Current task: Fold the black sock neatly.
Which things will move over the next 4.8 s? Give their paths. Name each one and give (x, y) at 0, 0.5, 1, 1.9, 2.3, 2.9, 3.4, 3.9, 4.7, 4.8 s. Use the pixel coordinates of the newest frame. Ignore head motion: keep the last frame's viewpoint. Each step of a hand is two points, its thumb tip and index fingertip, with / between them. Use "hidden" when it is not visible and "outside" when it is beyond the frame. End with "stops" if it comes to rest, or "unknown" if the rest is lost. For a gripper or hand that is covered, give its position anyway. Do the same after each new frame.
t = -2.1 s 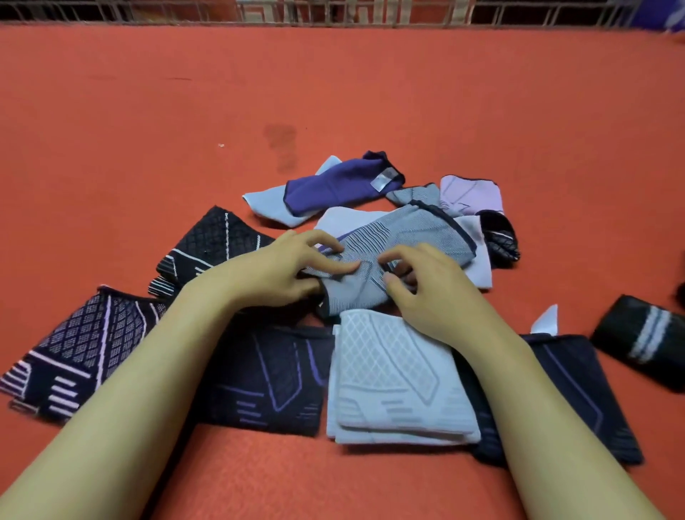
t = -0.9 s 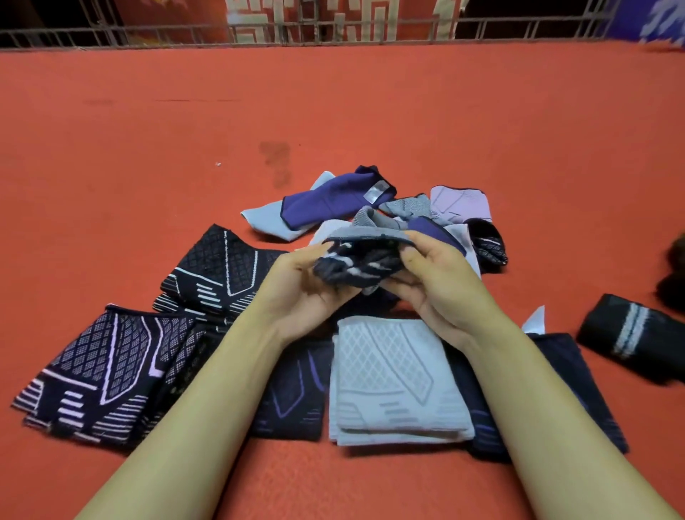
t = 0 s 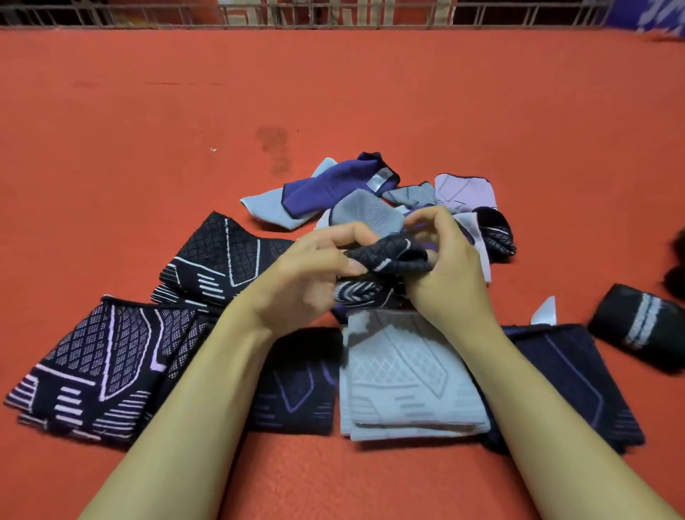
black sock with white pattern: (375, 250) (359, 295) (380, 249) (398, 259) (399, 242) (403, 232) (403, 232) (411, 231) (380, 238) (384, 239)
right hand: (401, 258)/(403, 231) (382, 331)/(348, 317) (397, 233)/(369, 224) (393, 248)/(376, 250) (395, 255)/(388, 240) (457, 214)/(448, 206) (472, 205)/(486, 207) (479, 212)/(485, 190) (438, 250)/(438, 208) (440, 243)/(440, 212)

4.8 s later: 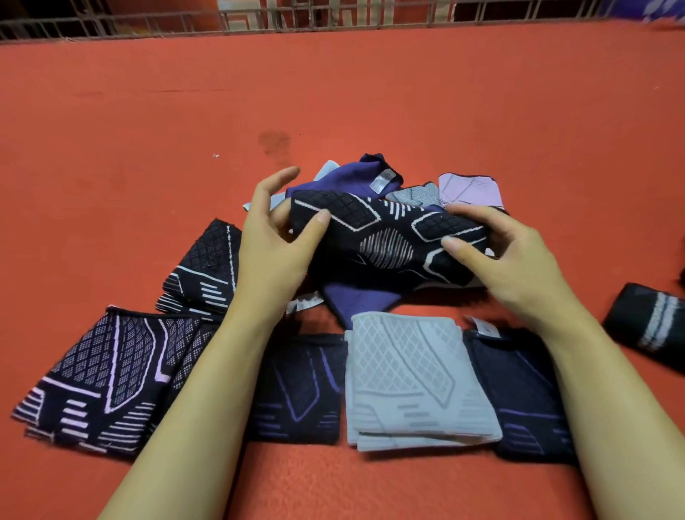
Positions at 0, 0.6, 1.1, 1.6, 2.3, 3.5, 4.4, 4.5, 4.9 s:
black sock with white pattern: (387, 242) (400, 252) (401, 252) (410, 238) (413, 245) (361, 244) (359, 244) (357, 246) (350, 243)
left hand: (326, 215)/(300, 175) (356, 260)/(346, 199) (326, 243)/(337, 207) (319, 216)/(319, 224) (336, 247)/(351, 223) (327, 225)/(369, 222) (329, 210)/(382, 211) (329, 207)/(381, 216) (332, 218)/(375, 218)
right hand: (444, 244)/(444, 213) (439, 268)/(452, 214) (459, 238)/(455, 219) (494, 200)/(495, 206) (499, 210)/(479, 201) (404, 273)/(389, 221) (361, 261)/(352, 211) (354, 272)/(340, 223) (379, 290)/(355, 232)

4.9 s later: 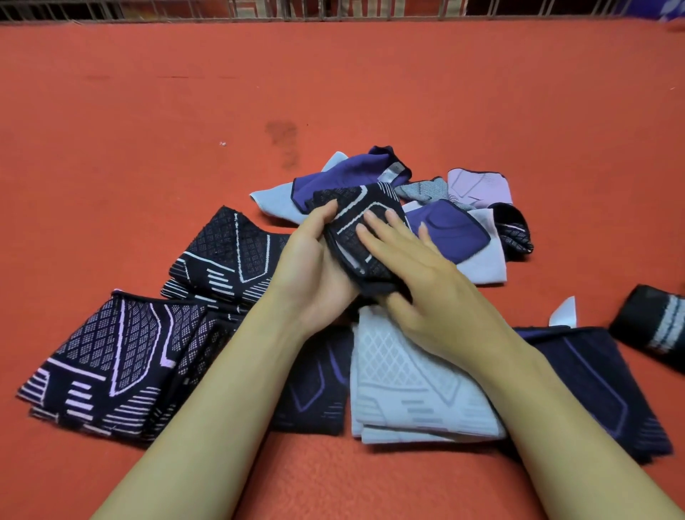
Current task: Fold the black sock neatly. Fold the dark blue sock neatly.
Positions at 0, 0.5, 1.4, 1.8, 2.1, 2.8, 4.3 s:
black sock with white pattern: (362, 234) (415, 232) (236, 244) (221, 237) stops
dark blue sock with purple pattern: (447, 232) (447, 232) (447, 232) (447, 232) (447, 232) (413, 238) (387, 245)
left hand: (343, 209)/(386, 210) (367, 225)/(378, 228) (204, 233)/(204, 227) (279, 218)/(303, 210) (320, 281)/(351, 247) (361, 247)/(373, 220) (368, 215)/(389, 222)
right hand: (388, 284)/(365, 224) (447, 209)/(420, 206) (272, 245)/(287, 269) (386, 235)/(392, 250) (383, 305)/(395, 267) (379, 266)/(389, 253) (392, 255)/(394, 233)

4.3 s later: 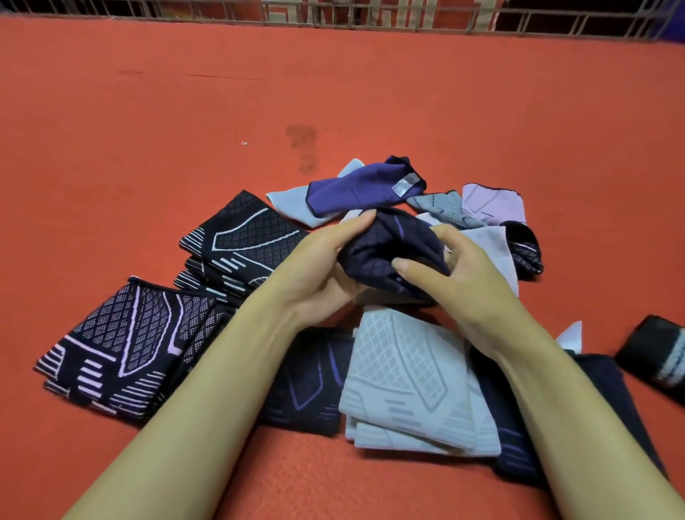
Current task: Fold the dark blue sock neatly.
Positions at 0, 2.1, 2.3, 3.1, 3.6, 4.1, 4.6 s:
dark blue sock with purple pattern: (394, 255) hidden (414, 258) (424, 231) (430, 246) (424, 258) (418, 283)

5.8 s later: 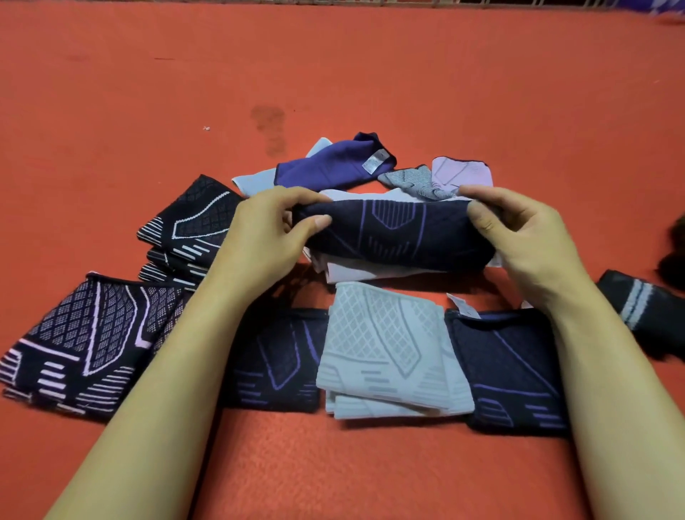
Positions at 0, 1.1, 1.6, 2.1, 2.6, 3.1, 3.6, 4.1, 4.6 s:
dark blue sock with purple pattern: (394, 233) (373, 236) (403, 267) (369, 261) (374, 267) (363, 259) (291, 275) (280, 354) (271, 355)
folded dark blue sock with purple pattern: (273, 359) (273, 359) (273, 359) (273, 359) (273, 359) (273, 359) (273, 359) (273, 359) (260, 403)
left hand: (324, 220)/(331, 204) (302, 192)/(320, 201) (377, 259)/(390, 242) (364, 219)/(382, 218) (352, 221)/(357, 220) (347, 243)/(327, 166) (248, 275)/(280, 253) (201, 350)/(245, 340) (248, 349)/(234, 293)
right hand: (467, 208)/(458, 195) (435, 233)/(425, 227) (421, 237)/(406, 224) (409, 266)/(385, 214) (417, 254)/(391, 238) (411, 233)/(391, 185) (345, 280)/(326, 258) (306, 324)/(289, 332) (290, 338)/(291, 320)

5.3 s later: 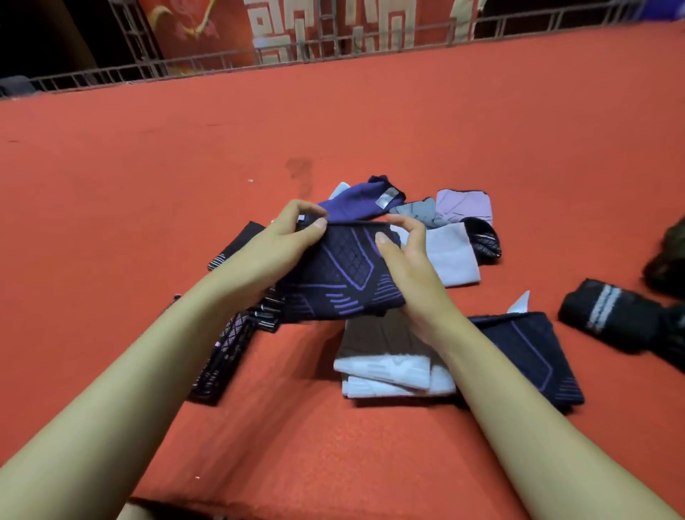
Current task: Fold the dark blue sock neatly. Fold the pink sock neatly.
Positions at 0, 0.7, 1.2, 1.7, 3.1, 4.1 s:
dark blue sock with purple pattern: (340, 268) (506, 339) (500, 322) (514, 350) (495, 362) (495, 362)
folded dark blue sock with purple pattern: (338, 300) (508, 374) (503, 360) (514, 380) (475, 368) (475, 368)
pale pink sock: (441, 253) (441, 253) (441, 253) (441, 253) (413, 258) (398, 255)
left hand: (325, 218)/(333, 217) (464, 295)/(457, 288) (481, 350)/(480, 296) (492, 386)/(507, 344) (373, 265)/(372, 258) (384, 244)/(403, 233)
right hand: (376, 233)/(382, 214) (515, 298)/(513, 304) (518, 294)/(523, 304) (501, 307)/(501, 310) (466, 243)/(483, 236) (420, 257)/(406, 245)

